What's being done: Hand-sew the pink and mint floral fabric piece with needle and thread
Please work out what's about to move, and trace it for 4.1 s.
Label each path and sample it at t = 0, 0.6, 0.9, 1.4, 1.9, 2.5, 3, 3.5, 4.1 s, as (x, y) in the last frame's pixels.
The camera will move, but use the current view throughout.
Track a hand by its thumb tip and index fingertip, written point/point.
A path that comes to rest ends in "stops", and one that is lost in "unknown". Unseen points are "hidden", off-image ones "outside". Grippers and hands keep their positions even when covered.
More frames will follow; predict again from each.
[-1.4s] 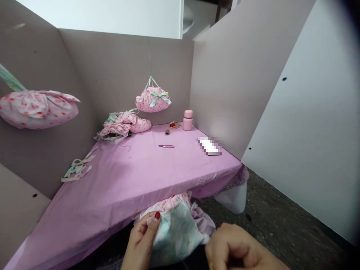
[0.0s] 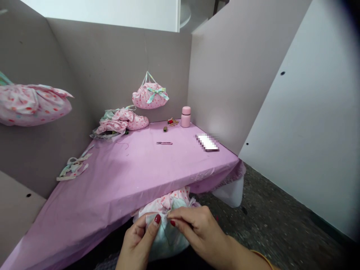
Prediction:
left hand: (162, 215)/(167, 212) (163, 216)/(168, 215) (163, 216)/(168, 216) (162, 216)/(167, 215) (163, 225)/(167, 220) (166, 223)/(172, 223) (167, 224)/(173, 227) (163, 221)/(169, 226) (164, 222)/(169, 230)
right hand: (172, 219)/(163, 226) (174, 222)/(165, 231) (173, 222)/(165, 232) (173, 222)/(166, 235) (173, 223)/(163, 232) (175, 222)/(162, 219) (174, 229)/(159, 225) (174, 221)/(172, 226) (172, 223)/(165, 231)

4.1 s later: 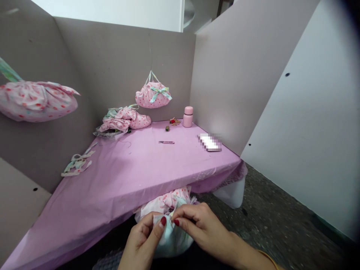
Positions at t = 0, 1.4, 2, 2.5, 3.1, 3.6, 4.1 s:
pink and mint floral fabric piece: (170, 227) (168, 229) (168, 234) (166, 231) (175, 203) (176, 227) (172, 227)
sewing needle with thread: (172, 218) (170, 221) (168, 213) (164, 218) (159, 216) (215, 202) hidden
left hand: (168, 218)/(173, 226) (168, 220)/(171, 231) (164, 216)/(171, 221) (167, 217)/(169, 228) (171, 218)/(174, 223) (164, 213)/(168, 213) (160, 211)/(163, 209)
right hand: (176, 220)/(169, 227) (173, 222)/(166, 232) (169, 214)/(167, 217) (170, 217)/(165, 225) (163, 228)/(161, 231) (215, 203)/(215, 212) outside

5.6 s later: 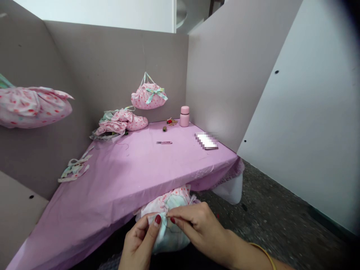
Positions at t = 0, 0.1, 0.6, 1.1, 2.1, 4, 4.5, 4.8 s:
sewing needle with thread: (166, 215) (167, 215) (167, 216) (169, 218) (170, 221) (188, 222) (180, 221) (177, 221)
left hand: (162, 217)/(167, 214) (163, 217)/(167, 214) (164, 222)/(167, 218) (167, 224)/(170, 222) (165, 220)/(170, 222) unknown
right hand: (173, 219)/(163, 226) (173, 219)/(164, 227) (174, 222)/(162, 222) (173, 223)/(166, 226) (170, 227)/(168, 231) (193, 224)/(187, 236) (244, 268)/outside outside

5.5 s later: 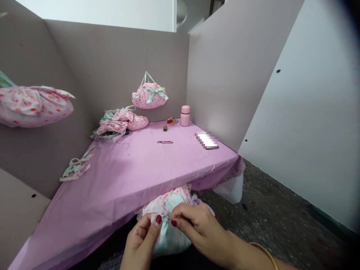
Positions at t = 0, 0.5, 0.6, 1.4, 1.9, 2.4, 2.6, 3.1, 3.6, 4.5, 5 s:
sewing needle with thread: (170, 218) (171, 214) (171, 214) (167, 217) (167, 218) (168, 218) (168, 217) (170, 220) (171, 219) (166, 219) (185, 212)
left hand: (162, 216)/(166, 216) (166, 219)/(170, 221) (165, 218)/(168, 220) (163, 218)/(167, 216) (164, 219)/(168, 219) (166, 222)/(168, 224) (167, 222)/(170, 224) (165, 221)/(169, 229) (164, 220)/(169, 226) (167, 221)/(166, 231) (165, 221)/(166, 234)
right hand: (173, 219)/(173, 230) (169, 214)/(172, 224) (171, 213)/(173, 223) (173, 221)/(161, 225) (174, 220)/(161, 224) (174, 220)/(166, 226) (174, 220)/(167, 226) (172, 222)/(168, 229) (171, 221)/(168, 229) (168, 222)/(164, 222) (189, 214)/(183, 221)

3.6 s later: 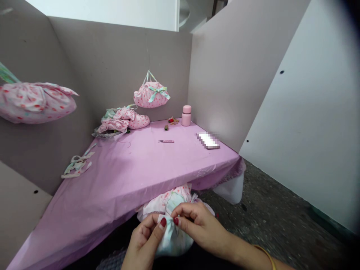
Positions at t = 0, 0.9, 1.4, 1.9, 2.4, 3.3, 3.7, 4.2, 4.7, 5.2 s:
sewing needle with thread: (173, 218) (168, 217) (188, 210) (272, 231) (169, 216) stops
left hand: (167, 218)/(171, 224) (169, 219)/(168, 229) (167, 219)/(168, 232) (161, 214)/(160, 225) (165, 218)/(168, 224) (164, 219)/(167, 219) (165, 219)/(168, 219) (165, 221)/(168, 220) (166, 221)/(169, 223) (164, 219)/(169, 224)
right hand: (173, 220)/(170, 227) (170, 220)/(166, 220) (192, 212)/(186, 219) (279, 229)/(267, 236) (166, 218)/(167, 219) (173, 219)/(164, 227) (172, 220)/(164, 229) (173, 221)/(162, 219) (172, 221)/(164, 226) (167, 221)/(168, 226)

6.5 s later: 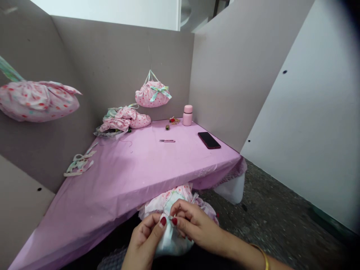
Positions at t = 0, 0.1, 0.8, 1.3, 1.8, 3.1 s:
sewing needle with thread: (172, 217) (172, 218) (186, 205) (235, 213) (174, 216) (171, 216)
left hand: (169, 218)/(174, 226) (170, 216)/(175, 230) (171, 218)/(171, 232) (165, 215)/(165, 226) (167, 217)/(170, 222) (168, 218)/(170, 217)
right hand: (171, 220)/(170, 221) (172, 218)/(170, 220) (188, 206)/(183, 214) (238, 214)/(230, 216) (172, 219)/(170, 204) (175, 218)/(167, 224)

